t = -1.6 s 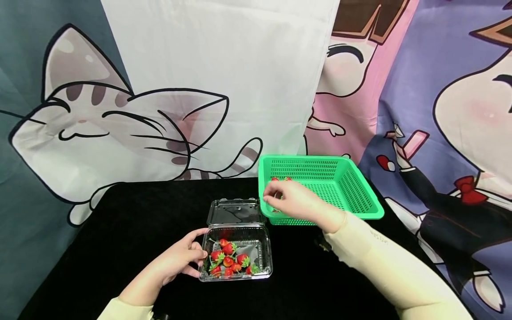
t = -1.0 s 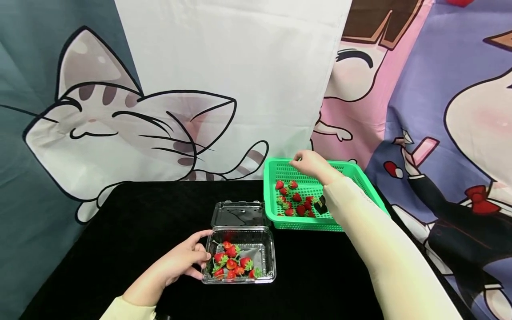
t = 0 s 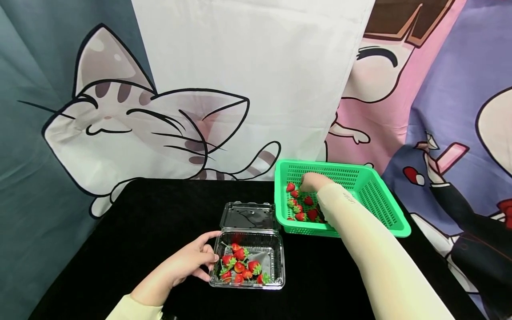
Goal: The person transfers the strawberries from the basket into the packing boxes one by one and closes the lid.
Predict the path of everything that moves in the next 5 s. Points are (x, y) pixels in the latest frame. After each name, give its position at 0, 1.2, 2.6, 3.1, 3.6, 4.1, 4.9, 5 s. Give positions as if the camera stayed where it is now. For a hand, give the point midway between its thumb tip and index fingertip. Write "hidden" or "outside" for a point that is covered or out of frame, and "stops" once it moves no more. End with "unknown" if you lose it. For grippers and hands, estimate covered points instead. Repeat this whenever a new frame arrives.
red strawberry: hidden hidden (282, 205) (257, 250) (250, 255) (250, 255) (253, 260) (253, 260)
right hand: (301, 186) (303, 194) (278, 210) (254, 256) (248, 260) (248, 261) (273, 215) (277, 213)

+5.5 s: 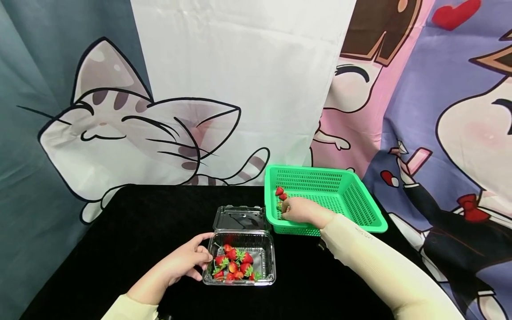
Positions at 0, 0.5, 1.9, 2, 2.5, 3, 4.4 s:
red strawberry: hidden hidden (287, 199) (287, 199) (281, 202) (261, 238) (261, 266)
right hand: (282, 216) (284, 223) (284, 208) (283, 204) (277, 203) (259, 241) (260, 269)

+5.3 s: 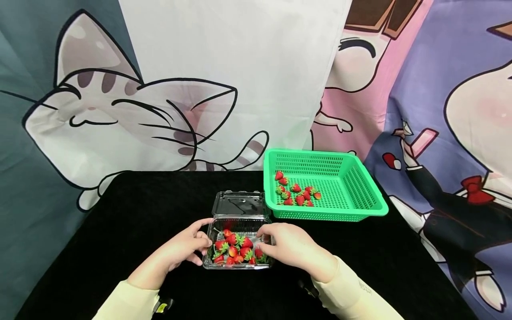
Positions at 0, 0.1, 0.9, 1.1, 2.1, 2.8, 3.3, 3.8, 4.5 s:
red strawberry: hidden hidden hidden hidden hidden hidden (280, 189) (273, 194) (256, 238)
right hand: (256, 244) (259, 239) (280, 199) (280, 200) (274, 206) (274, 204) (275, 188) (270, 193) (253, 236)

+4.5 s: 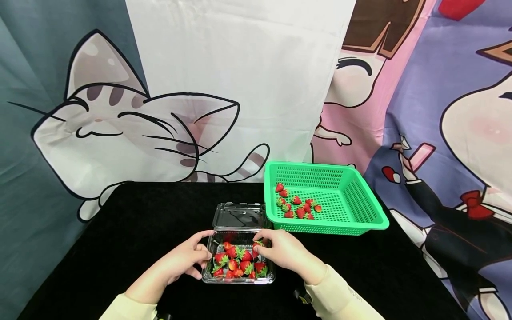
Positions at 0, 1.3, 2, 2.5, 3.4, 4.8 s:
red strawberry: (310, 217) (310, 217) (310, 217) hidden hidden (298, 195)
right hand: (253, 247) (254, 254) (268, 234) (294, 210) (307, 218) (294, 198)

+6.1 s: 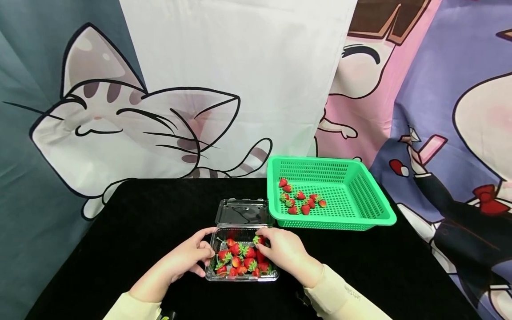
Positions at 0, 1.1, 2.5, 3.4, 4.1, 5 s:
red strawberry: (306, 209) (306, 209) (306, 209) hidden (304, 190) (251, 224)
right hand: (257, 242) (257, 241) (304, 209) (306, 212) (300, 194) (249, 228)

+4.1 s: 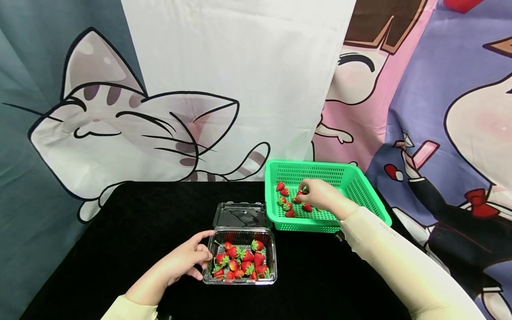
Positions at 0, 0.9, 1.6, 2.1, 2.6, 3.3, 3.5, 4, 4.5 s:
red strawberry: (302, 193) (249, 226) (244, 243) stops
right hand: (298, 196) (247, 230) (243, 244) (245, 248) (254, 227) (300, 202) (308, 200) (309, 196) (303, 204)

